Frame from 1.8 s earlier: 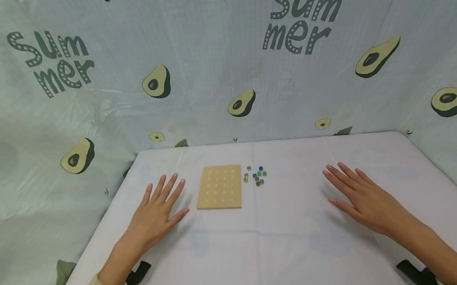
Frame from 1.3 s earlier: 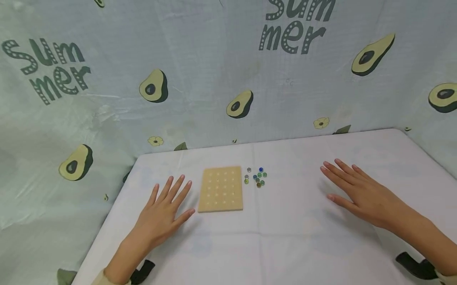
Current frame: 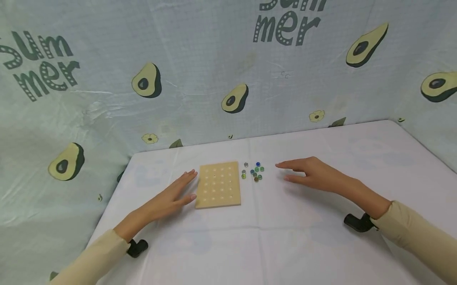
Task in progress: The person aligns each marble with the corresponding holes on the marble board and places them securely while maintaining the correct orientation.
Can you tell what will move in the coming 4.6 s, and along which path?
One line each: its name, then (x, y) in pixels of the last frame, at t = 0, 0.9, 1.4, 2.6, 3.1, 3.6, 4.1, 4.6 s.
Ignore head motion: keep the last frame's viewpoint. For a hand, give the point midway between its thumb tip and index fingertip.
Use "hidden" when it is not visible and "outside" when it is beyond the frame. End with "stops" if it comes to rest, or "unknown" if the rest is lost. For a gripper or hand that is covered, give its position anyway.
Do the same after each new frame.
green glass marble: (262, 169) (262, 169) (261, 168) (251, 163) (235, 162) (221, 164) (211, 168) (207, 168)
right hand: (278, 173) (261, 169) (259, 170) (248, 164) (233, 164) (218, 164) (208, 168) (203, 168)

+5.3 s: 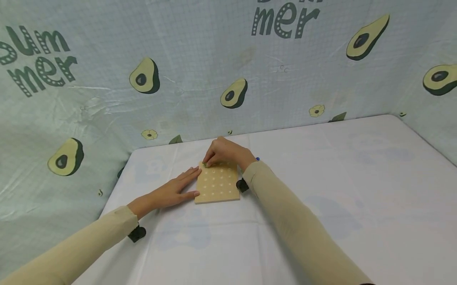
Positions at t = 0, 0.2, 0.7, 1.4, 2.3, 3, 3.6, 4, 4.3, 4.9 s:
dark blue glass marble: (257, 159) (257, 159) (257, 159) (257, 159) (257, 159) (258, 160) (254, 157) (251, 157) (247, 156) (232, 156)
right hand: (203, 165) (203, 165) (203, 165) (241, 154) (255, 160) (255, 161) (253, 160) (249, 159) (246, 159) (230, 158)

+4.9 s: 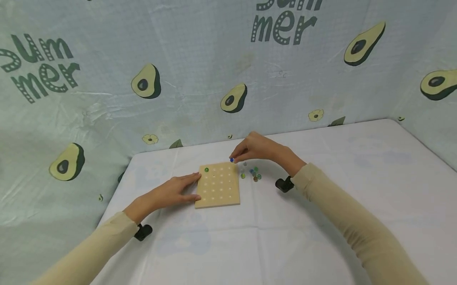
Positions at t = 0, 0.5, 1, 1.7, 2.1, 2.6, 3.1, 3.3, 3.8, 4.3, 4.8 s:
dark blue glass marble: (232, 160) (223, 160) (218, 162) (214, 164) (214, 166) stops
right hand: (230, 162) (221, 162) (216, 164) (213, 166) (212, 167) (211, 168) (210, 169) (213, 168) (238, 162) (244, 166) (243, 166)

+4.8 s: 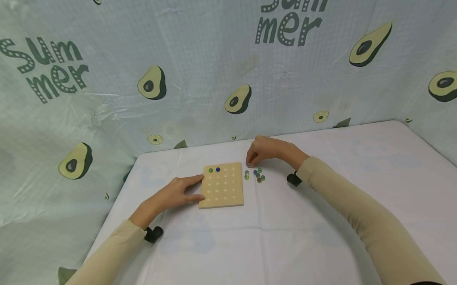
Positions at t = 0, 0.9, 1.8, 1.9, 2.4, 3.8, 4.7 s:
clear grayish glass marble: (248, 165) (249, 164) (244, 162) (243, 162) (238, 164) (227, 166) (225, 167)
right hand: (246, 166) (247, 167) (242, 165) (241, 165) (236, 166) (225, 168) (221, 168)

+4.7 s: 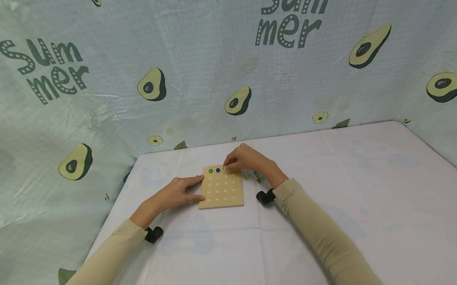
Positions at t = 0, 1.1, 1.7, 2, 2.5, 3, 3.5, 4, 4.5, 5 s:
green glass marble: (260, 171) (260, 171) (260, 171) (260, 171) (260, 171) (259, 170) (258, 170) (257, 168) (253, 163) (247, 162)
right hand: (221, 169) (221, 169) (237, 169) (251, 169) (258, 172) (257, 173) (257, 173) (256, 171) (251, 166) (245, 164)

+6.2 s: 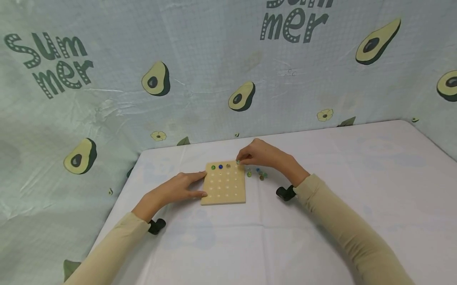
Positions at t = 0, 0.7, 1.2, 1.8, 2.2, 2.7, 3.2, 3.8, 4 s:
right hand: (236, 165) (233, 165) (231, 164) (233, 163) (232, 164) (232, 165) (239, 165) (262, 175) (263, 177)

